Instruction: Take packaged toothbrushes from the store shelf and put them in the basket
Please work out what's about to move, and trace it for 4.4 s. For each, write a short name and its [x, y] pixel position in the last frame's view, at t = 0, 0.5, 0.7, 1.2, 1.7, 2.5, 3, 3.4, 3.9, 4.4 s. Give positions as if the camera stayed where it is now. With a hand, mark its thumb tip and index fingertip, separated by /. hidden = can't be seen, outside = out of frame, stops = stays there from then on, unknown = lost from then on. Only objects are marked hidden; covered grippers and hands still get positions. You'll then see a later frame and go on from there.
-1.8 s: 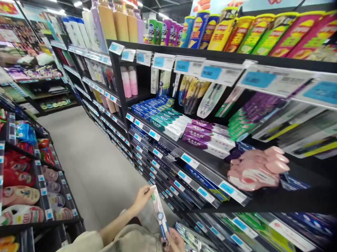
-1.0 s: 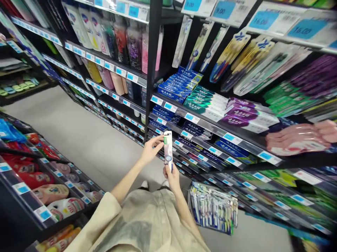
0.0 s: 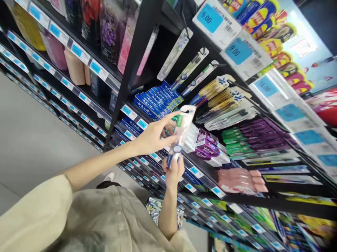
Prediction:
white, green and blue toothbrush pack: [180, 135] [212, 98] [216, 94] [211, 89] [204, 84] [209, 74] [212, 69] [212, 69] hidden hidden
left hand: [177, 137]/[183, 113] [210, 104]/[222, 73] [216, 97]/[223, 65] [214, 94]/[222, 66] [209, 87]/[215, 71] [208, 82]/[209, 75] [144, 131]/[145, 135] [147, 157]/[147, 163] [156, 211]/[154, 218] outside
right hand: [174, 158]/[169, 157] [197, 128]/[194, 129] [200, 123]/[196, 122] [192, 117]/[192, 112] [172, 124]/[176, 119] [139, 128]/[137, 125] [114, 145]/[115, 140] [129, 157]/[129, 159] [138, 197]/[135, 200] outside

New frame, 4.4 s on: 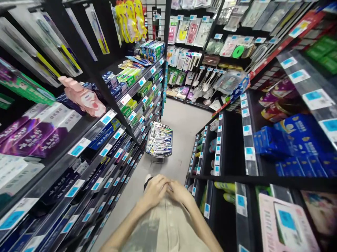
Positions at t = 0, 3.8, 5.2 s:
left hand: [167, 183]/[172, 184] [176, 140]/[173, 142] [143, 192]/[126, 185]

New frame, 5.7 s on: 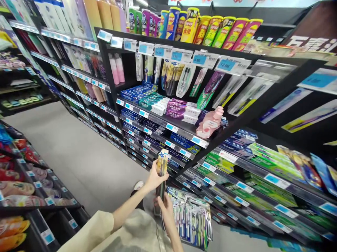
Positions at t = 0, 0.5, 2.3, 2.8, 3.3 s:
yellow and black twin toothbrush pack: [162, 174] [159, 139] [175, 77] [175, 74] hidden
left hand: [168, 175]/[161, 160] [156, 114]/[156, 114] [175, 77]/[175, 64] [179, 80]/[176, 62] [147, 130]/[153, 130]
right hand: [158, 196]/[156, 193] [159, 151]/[159, 152] [151, 133]/[154, 135] [152, 142]/[154, 144] [155, 169]/[156, 170]

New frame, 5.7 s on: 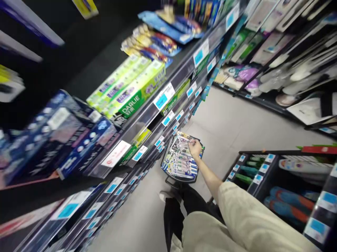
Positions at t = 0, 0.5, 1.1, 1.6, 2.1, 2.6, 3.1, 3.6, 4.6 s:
white toothbrush pack with blue leaf print: [186, 140] [164, 213] outside outside outside hidden hidden hidden hidden
right hand: [189, 144]/[191, 143] [180, 206]/[180, 197] outside outside outside unknown

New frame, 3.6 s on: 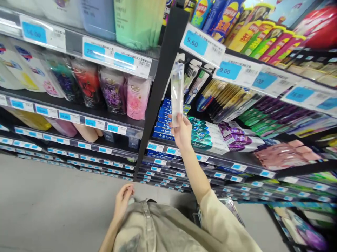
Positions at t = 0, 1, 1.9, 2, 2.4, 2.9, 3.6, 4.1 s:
white toothbrush pack with blue leaf print: [177, 91] [167, 79] stops
left hand: [132, 186]/[133, 187] [131, 183]/[130, 185] [216, 226]/[207, 221] [233, 250]/[224, 246] outside [261, 235]/[256, 232] [250, 215]/[251, 216] [238, 207]/[237, 205]
right hand: [178, 112]/[174, 115] [193, 156]/[184, 153] outside outside outside outside unknown

